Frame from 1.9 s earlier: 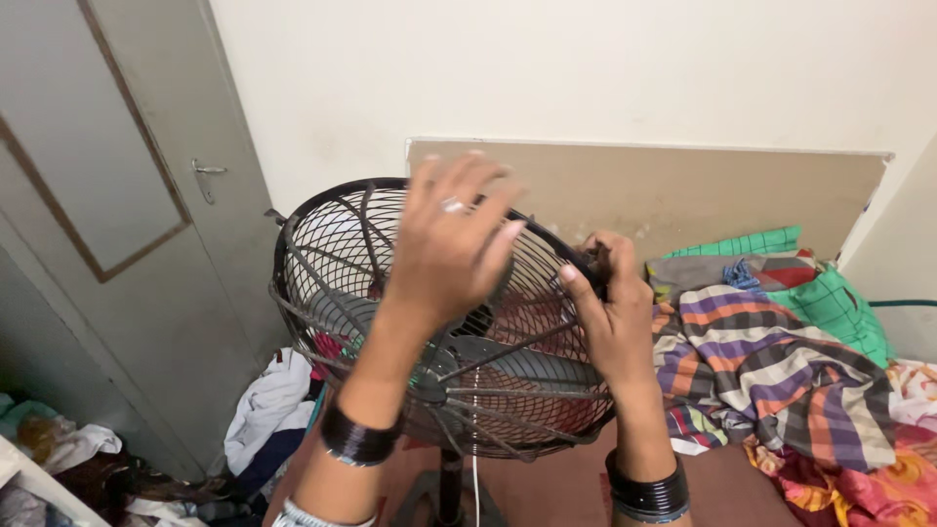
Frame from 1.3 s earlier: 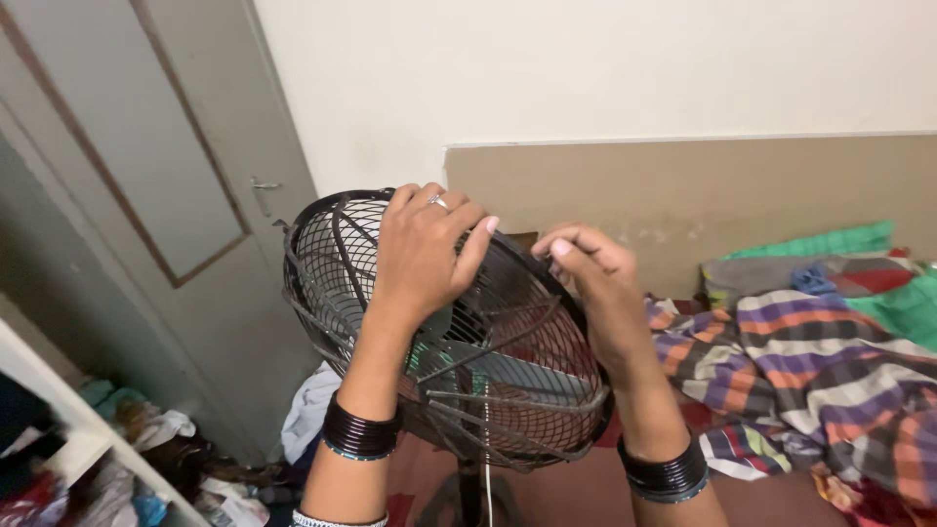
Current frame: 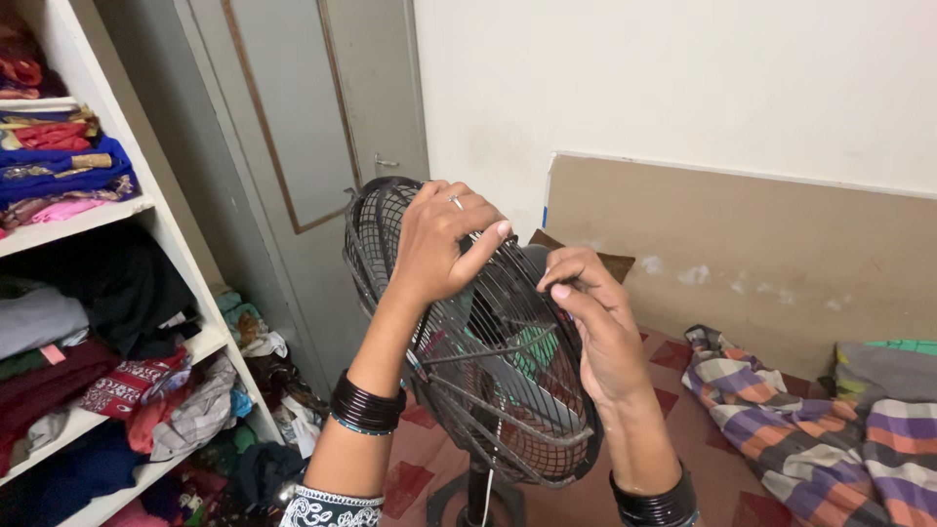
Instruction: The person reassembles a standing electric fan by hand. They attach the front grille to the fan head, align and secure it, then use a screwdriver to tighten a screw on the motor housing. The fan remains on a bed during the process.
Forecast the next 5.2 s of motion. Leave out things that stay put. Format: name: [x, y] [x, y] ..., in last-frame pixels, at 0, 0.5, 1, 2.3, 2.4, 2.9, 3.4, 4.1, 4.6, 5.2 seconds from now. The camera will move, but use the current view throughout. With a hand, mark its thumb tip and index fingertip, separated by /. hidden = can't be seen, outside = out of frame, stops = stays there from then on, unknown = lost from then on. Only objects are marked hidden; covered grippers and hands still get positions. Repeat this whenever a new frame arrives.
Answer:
black pedestal fan: [474, 334] [473, 335] [473, 334] [453, 336] [453, 337] [454, 340] [444, 336] [443, 331] stops
left hand: [504, 225]/[498, 229] [502, 221]/[498, 223] [507, 221]/[500, 224] [506, 224]/[496, 226] [511, 225]/[500, 227] [516, 226]/[505, 229] [517, 224]/[506, 229] [518, 233]/[525, 212] [533, 237]/[525, 207] [542, 239]/[530, 241]
right hand: [556, 296]/[549, 292] [569, 290]/[549, 281] [538, 318]/[542, 284] [574, 290]/[558, 268] [596, 251]/[562, 241] [554, 208]/[529, 227] [553, 198]/[534, 218] [572, 186]/[544, 213] [576, 224]/[562, 242] [571, 187]/[562, 223]

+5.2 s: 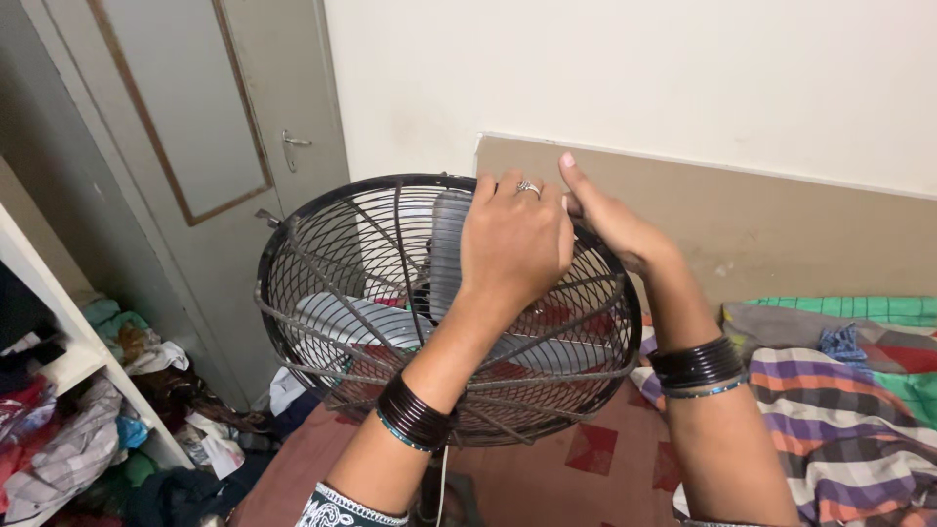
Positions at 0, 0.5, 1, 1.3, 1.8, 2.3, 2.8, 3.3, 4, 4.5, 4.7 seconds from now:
left hand: [560, 212]/[544, 216] [561, 207]/[547, 211] [571, 214]/[552, 208] [580, 213]/[561, 188] [412, 242]/[374, 194] [431, 259]/[381, 232] [386, 366]/[321, 297] [436, 391]/[409, 314] [446, 380]/[416, 310] [415, 364]/[404, 302] [397, 356]/[391, 298]
right hand: [570, 161]/[547, 199] [571, 173]/[552, 204] [593, 178]/[585, 203] [590, 216]/[576, 187] [589, 241]/[598, 200] [509, 251]/[515, 190] [445, 235]/[447, 220] [460, 281]/[463, 229] [461, 278]/[439, 289] [440, 310]/[421, 286] [434, 306]/[416, 285]

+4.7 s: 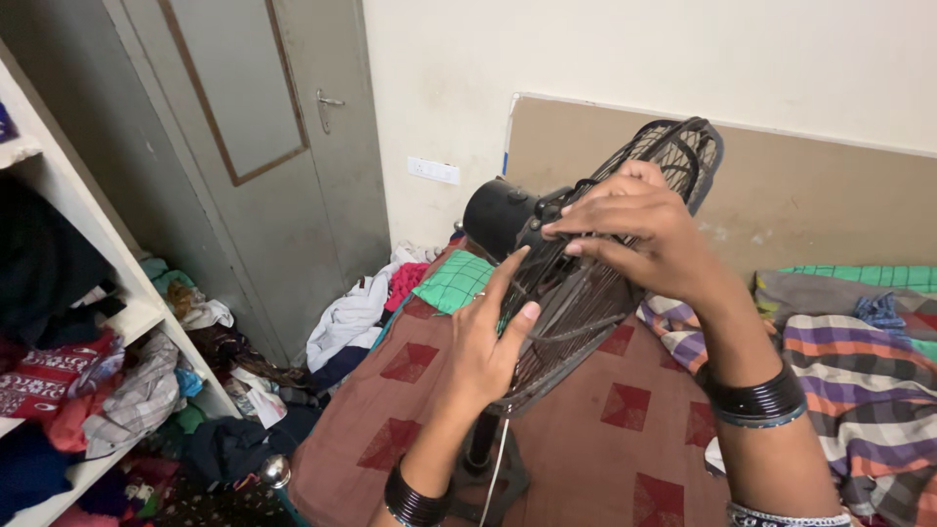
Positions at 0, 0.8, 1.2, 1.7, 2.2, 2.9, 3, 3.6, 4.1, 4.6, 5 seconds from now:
black pedestal fan: [593, 269] [596, 258] [615, 261] [635, 263] [671, 268] [672, 248] [673, 252] [681, 245] [693, 253] [699, 260] [714, 249]
left hand: [533, 301]/[521, 246] [540, 268]/[500, 210] [564, 270]/[499, 196] [577, 279]/[541, 212] [587, 284]/[548, 222] [656, 313]/[601, 228] [671, 311]/[616, 229] [710, 320]/[663, 251] [712, 324]/[668, 258] [709, 323]/[661, 262] [706, 316]/[657, 254]
right hand: [568, 253]/[553, 231] [550, 213]/[546, 202] [540, 197]/[542, 191] [564, 206]/[564, 198] [579, 217]/[579, 208] [663, 249]/[632, 235] [671, 259]/[643, 238] [712, 290]/[704, 251] [723, 318]/[726, 262] [743, 324]/[727, 282] [732, 284]/[732, 252]

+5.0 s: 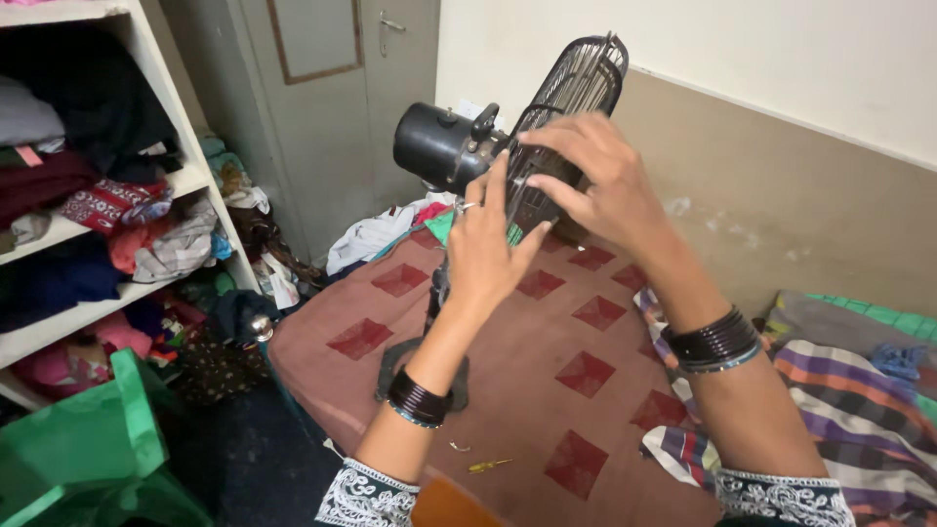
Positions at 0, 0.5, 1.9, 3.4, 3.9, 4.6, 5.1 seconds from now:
black pedestal fan: [539, 154] [542, 175] [546, 139] [522, 185] [527, 190] [525, 186] [531, 172]
left hand: [544, 227]/[499, 152] [533, 226]/[490, 150] [530, 234]/[489, 167] [484, 190]/[465, 152] [496, 89]/[503, 77] [508, 83]/[495, 94] [494, 96]/[493, 109]
right hand: [533, 180]/[533, 149] [522, 171]/[527, 145] [458, 191]/[451, 120] [526, 95]/[526, 101] stops

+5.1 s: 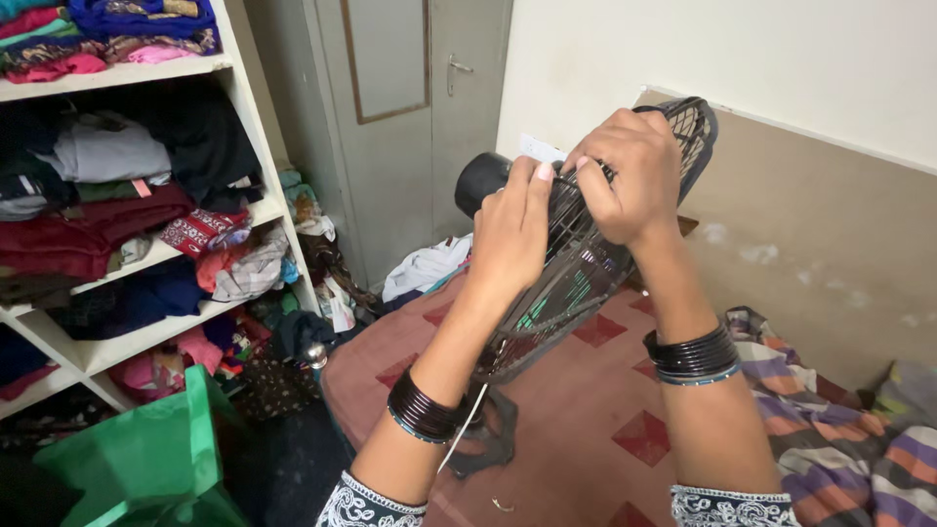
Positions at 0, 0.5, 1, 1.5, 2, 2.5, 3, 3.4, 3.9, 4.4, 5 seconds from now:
black pedestal fan: [578, 246] [579, 244] [591, 255] [595, 221] [594, 212] [590, 225] [585, 222] [580, 227] [579, 251] [540, 300] [540, 300]
left hand: [542, 167]/[541, 176] [555, 183]/[554, 176] [597, 166]/[573, 186] [579, 189]/[569, 202] [576, 199]/[567, 204] [587, 212]/[563, 172] [581, 219]/[553, 183] [586, 231]/[556, 183] [519, 348]/[478, 280] [516, 390]/[459, 346] [505, 478]/[512, 453]
right hand: [582, 164]/[573, 169] [586, 170]/[579, 170] [599, 176]/[589, 173] [598, 178]/[583, 175] [602, 176]/[583, 173] [603, 216]/[578, 187] [601, 217]/[575, 191] [608, 234]/[588, 188] [538, 356]/[583, 309] [532, 390]/[558, 354] [540, 474]/[533, 464]

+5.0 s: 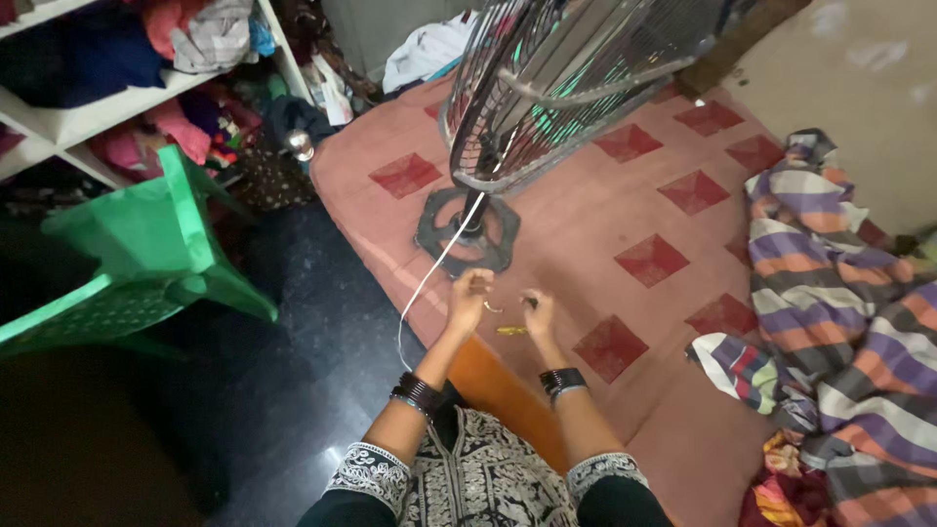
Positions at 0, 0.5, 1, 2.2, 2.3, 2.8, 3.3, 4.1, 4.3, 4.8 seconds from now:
yellow screwdriver: [512, 331] [512, 331] [512, 331] [513, 333] [500, 320] [319, 308] [67, 382] hidden hidden hidden
short white wire piece: [492, 307] [494, 301] [496, 304] [456, 313] [441, 308] [282, 333] outside hidden hidden outside
left hand: [484, 291]/[494, 269] [472, 307]/[476, 289] [469, 308]/[473, 295] [453, 315]/[465, 307] [438, 312]/[450, 306] [271, 336]/[295, 342] [3, 434]/[25, 414] unknown
right hand: [521, 292]/[516, 282] [499, 286]/[493, 297] [498, 294]/[495, 292] [486, 296]/[481, 299] [483, 291]/[476, 295] [315, 319]/[313, 326] [45, 397]/[26, 375] unknown

